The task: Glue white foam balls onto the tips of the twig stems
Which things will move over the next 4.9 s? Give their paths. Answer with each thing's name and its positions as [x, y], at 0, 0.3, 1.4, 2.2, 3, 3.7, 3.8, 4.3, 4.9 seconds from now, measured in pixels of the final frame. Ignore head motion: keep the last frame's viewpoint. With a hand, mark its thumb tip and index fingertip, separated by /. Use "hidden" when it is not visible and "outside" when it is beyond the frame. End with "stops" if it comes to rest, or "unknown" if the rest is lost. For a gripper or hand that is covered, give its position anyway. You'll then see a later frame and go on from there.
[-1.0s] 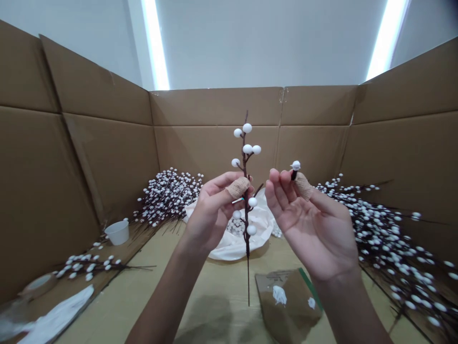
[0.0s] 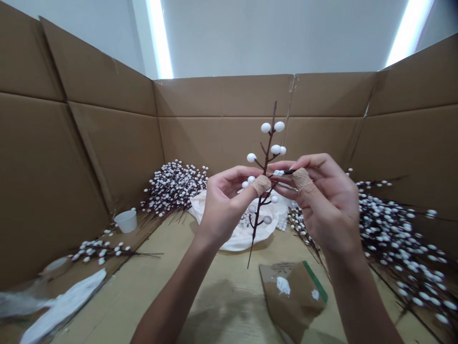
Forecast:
right hand: [295, 171]/[298, 170] [293, 171]/[296, 171] [293, 168]/[295, 168] [289, 168]/[288, 174] [289, 166]/[287, 176] [286, 167]/[282, 180] [284, 168]/[280, 180] stops

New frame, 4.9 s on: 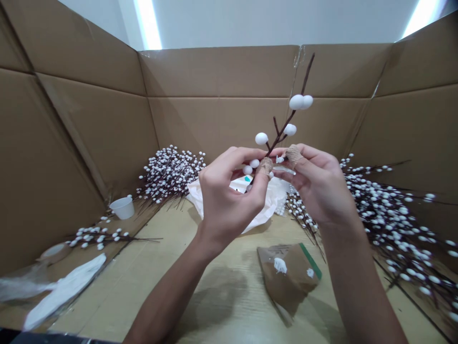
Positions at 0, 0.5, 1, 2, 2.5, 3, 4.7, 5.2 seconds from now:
brown twig stem with white balls: [266, 162] [265, 162] [264, 160] [278, 171] [276, 172] [269, 177] [237, 167] [240, 171]
short black glue applicator stick: [286, 156] [290, 155] [361, 130] [323, 271] [323, 275] [320, 276] [317, 279] [317, 279]
white foam ball: [261, 139] [261, 139] [252, 135] [268, 145] [270, 145] [266, 146] [234, 140] [233, 139]
left hand: [270, 166]/[274, 162] [268, 166]/[274, 162] [270, 162]/[269, 159] [281, 178]/[279, 169] [280, 176]/[279, 167] [278, 176]/[276, 167] [248, 168]/[246, 160] [248, 164]/[246, 153]
right hand: [288, 149]/[282, 160] [291, 148]/[287, 159] [361, 135]/[363, 135] [328, 271]/[324, 270] [327, 277]/[322, 276] [333, 272]/[329, 271] unknown

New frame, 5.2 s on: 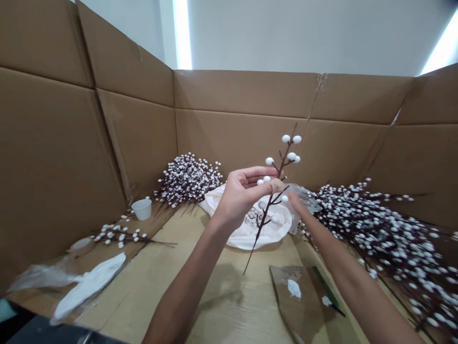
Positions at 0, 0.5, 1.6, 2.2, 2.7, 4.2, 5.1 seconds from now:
brown twig stem with white balls: [273, 191] [280, 191] [310, 196] [312, 198] [312, 198] [308, 199] [305, 197]
white foam ball: hidden hidden [338, 191] [331, 193] [327, 191] [320, 190] [317, 191]
white foam ball: [269, 161] [275, 163] [298, 168] [304, 171] [305, 172] [301, 173] [299, 173]
left hand: [283, 186]/[279, 174] [291, 189]/[286, 178] [325, 198]/[313, 189] [329, 200]/[316, 192] [329, 202]/[317, 192] [324, 201]/[312, 193] [320, 198]/[310, 191]

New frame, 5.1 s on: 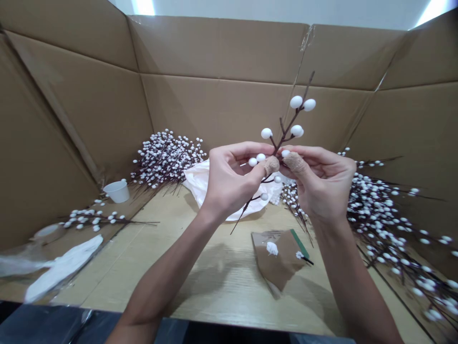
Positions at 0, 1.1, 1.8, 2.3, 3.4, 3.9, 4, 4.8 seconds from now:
brown twig stem with white balls: [272, 161] [271, 161] [271, 162] [270, 161] [271, 171] [268, 169] [267, 169] [271, 169]
white foam ball: [266, 134] [267, 133] [268, 134] [266, 134] [264, 137] [259, 138] [258, 138] [262, 139]
left hand: [287, 160]/[278, 154] [284, 161]/[280, 155] [283, 162]/[278, 155] [284, 160]/[278, 150] [289, 169]/[280, 170] [284, 165]/[275, 167] [282, 165]/[275, 167] [284, 166]/[279, 165]

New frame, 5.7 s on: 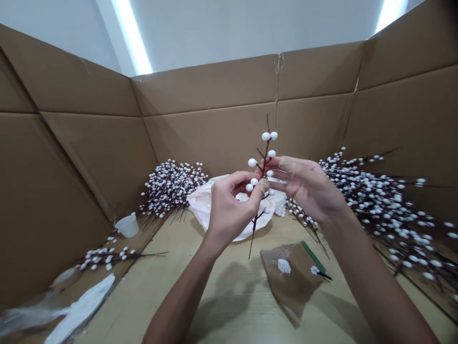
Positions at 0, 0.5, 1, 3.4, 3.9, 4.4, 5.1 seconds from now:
brown twig stem with white balls: [261, 185] [267, 184] [264, 183] hidden [430, 142] [413, 142] [404, 147]
short black glue applicator stick: [322, 274] [322, 274] [322, 274] [322, 274] [322, 274] [336, 274] [282, 206]
left hand: [270, 184]/[269, 182] [274, 186]/[273, 183] [260, 175]/[260, 169] [134, 215]/[137, 209] [333, 295]/[336, 289] [332, 279]/[340, 286] [287, 202]/[280, 196]
right hand: [279, 164]/[269, 164] [268, 173]/[266, 173] [261, 179]/[260, 178] unknown

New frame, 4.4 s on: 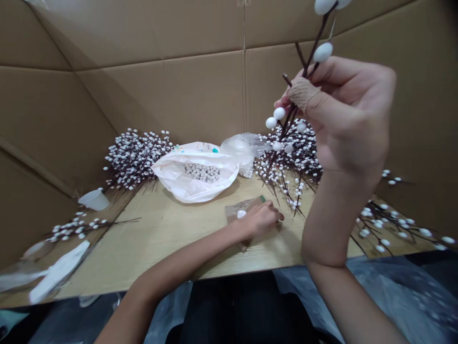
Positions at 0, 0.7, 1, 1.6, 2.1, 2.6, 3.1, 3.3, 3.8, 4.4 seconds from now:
brown twig stem with white balls: [299, 92] [292, 97] [245, 131] [218, 144] [217, 146] [219, 145] [244, 126] [270, 114] [319, 114] [347, 109]
short black glue applicator stick: [279, 219] [234, 169] [204, 138] [193, 132] [195, 133] [191, 130] [231, 156] [264, 195] [273, 210] hidden
left hand: [275, 222]/[280, 226] [235, 165]/[232, 160] [193, 132]/[189, 125] [177, 126]/[171, 118] [178, 125]/[174, 117] [174, 123]/[169, 114] [227, 150]/[224, 142] [267, 192]/[270, 187] [269, 210]/[276, 211] [276, 220]/[286, 220]
right hand: [293, 87]/[292, 89] [285, 93]/[289, 105] [235, 126]/[245, 130] [211, 147]/[210, 144] [209, 145]/[212, 148] [212, 146]/[213, 147] [235, 123]/[243, 131] [257, 108]/[267, 122] [309, 104]/[321, 126] unknown

